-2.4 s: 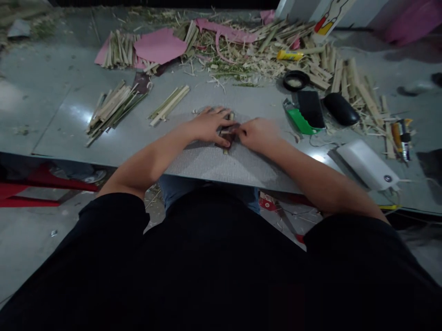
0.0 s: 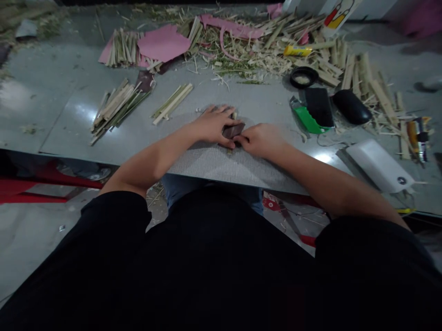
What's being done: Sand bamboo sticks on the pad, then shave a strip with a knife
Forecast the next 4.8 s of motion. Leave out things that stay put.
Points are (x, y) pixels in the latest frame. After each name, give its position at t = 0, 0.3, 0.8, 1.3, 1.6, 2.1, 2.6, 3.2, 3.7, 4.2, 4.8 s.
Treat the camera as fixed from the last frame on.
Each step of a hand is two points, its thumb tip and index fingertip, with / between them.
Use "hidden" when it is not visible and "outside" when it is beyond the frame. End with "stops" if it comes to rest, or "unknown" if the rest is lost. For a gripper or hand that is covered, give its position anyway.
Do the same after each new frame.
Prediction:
thin bamboo stick: (235, 138) (235, 139) (232, 137) (234, 127) (234, 128) (232, 136) (233, 132) (237, 126) (237, 127) (234, 137) (235, 128)
right hand: (236, 135)/(242, 140) (235, 136)/(242, 142) (237, 130)/(244, 136) (238, 126)/(243, 131) (237, 127)/(243, 132) (236, 132)/(240, 140) (238, 130)/(242, 137) (242, 120)/(252, 122) (242, 124)/(247, 126) (238, 129)/(243, 132) (240, 126)/(247, 129)

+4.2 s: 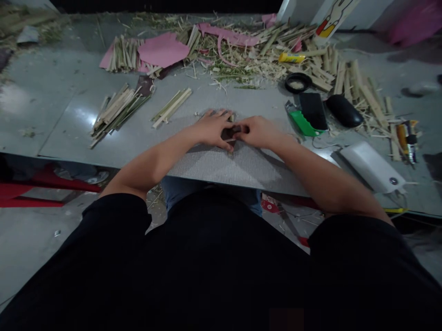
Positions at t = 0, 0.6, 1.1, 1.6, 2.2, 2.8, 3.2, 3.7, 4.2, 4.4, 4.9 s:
thin bamboo stick: (233, 140) (234, 131) (233, 139) (233, 126) (233, 139) (231, 137) (233, 140) (234, 137) (235, 131) (236, 137) (235, 128)

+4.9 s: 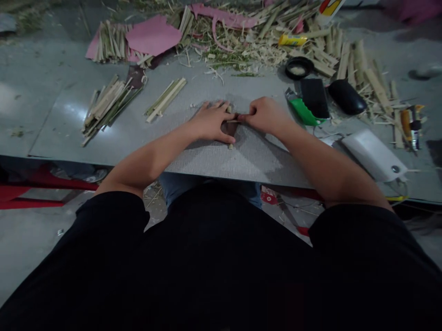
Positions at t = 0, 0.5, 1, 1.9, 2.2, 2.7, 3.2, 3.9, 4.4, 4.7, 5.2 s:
thin bamboo stick: (233, 120) (232, 131) (233, 119) (231, 131) (231, 134) (231, 120) (232, 133) (230, 128) (230, 124) (234, 131) (232, 119)
right hand: (237, 121)/(244, 124) (234, 128)/(240, 128) (236, 120)/(242, 123) (233, 128)/(237, 129) (233, 130)/(238, 131) (236, 120)/(240, 125) (239, 135)/(238, 138) (240, 126)/(239, 130) (238, 127)/(237, 131) (238, 130)/(238, 134) (240, 127)/(239, 132)

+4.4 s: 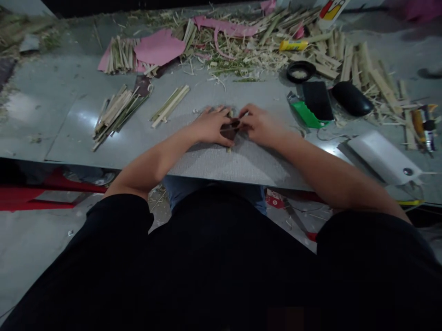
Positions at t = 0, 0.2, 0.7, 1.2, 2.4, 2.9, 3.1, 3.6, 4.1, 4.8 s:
thin bamboo stick: (231, 129) (235, 135) (233, 124) (233, 137) (233, 115) (232, 117) (231, 116) (235, 118) (235, 116) (239, 128)
left hand: (232, 147)/(236, 123) (231, 148)/(236, 123) (231, 147)/(238, 122) (231, 148)/(236, 124) (242, 121)/(232, 107) (230, 105)/(221, 115) (224, 101)/(220, 112) (218, 133)/(224, 116) (224, 139)/(225, 118) (228, 144)/(234, 126)
right hand: (239, 132)/(238, 135) (239, 135)/(239, 138) (241, 131)/(240, 136) (239, 135)/(238, 138) (237, 121)/(240, 126) (238, 124)/(240, 127) (241, 125)/(242, 127) (244, 125)/(248, 129) (241, 123)/(245, 125) (251, 128)/(240, 131)

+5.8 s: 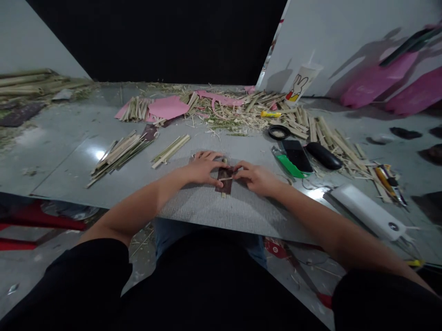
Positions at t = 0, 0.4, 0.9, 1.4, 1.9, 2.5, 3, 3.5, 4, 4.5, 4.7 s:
thin bamboo stick: (228, 177) (230, 169) (229, 172) (227, 173) (229, 168) (226, 168) (225, 177) (224, 172) (226, 167) (223, 176) (222, 179)
right hand: (243, 174)/(233, 177) (244, 173)/(234, 176) (240, 173)/(234, 177) (238, 172)/(229, 175) (239, 170)/(231, 174) (236, 172)/(228, 176) (235, 174)/(227, 178) (234, 173)/(225, 177) (230, 173)/(222, 177) (229, 177)/(220, 180) (230, 178)/(219, 180)

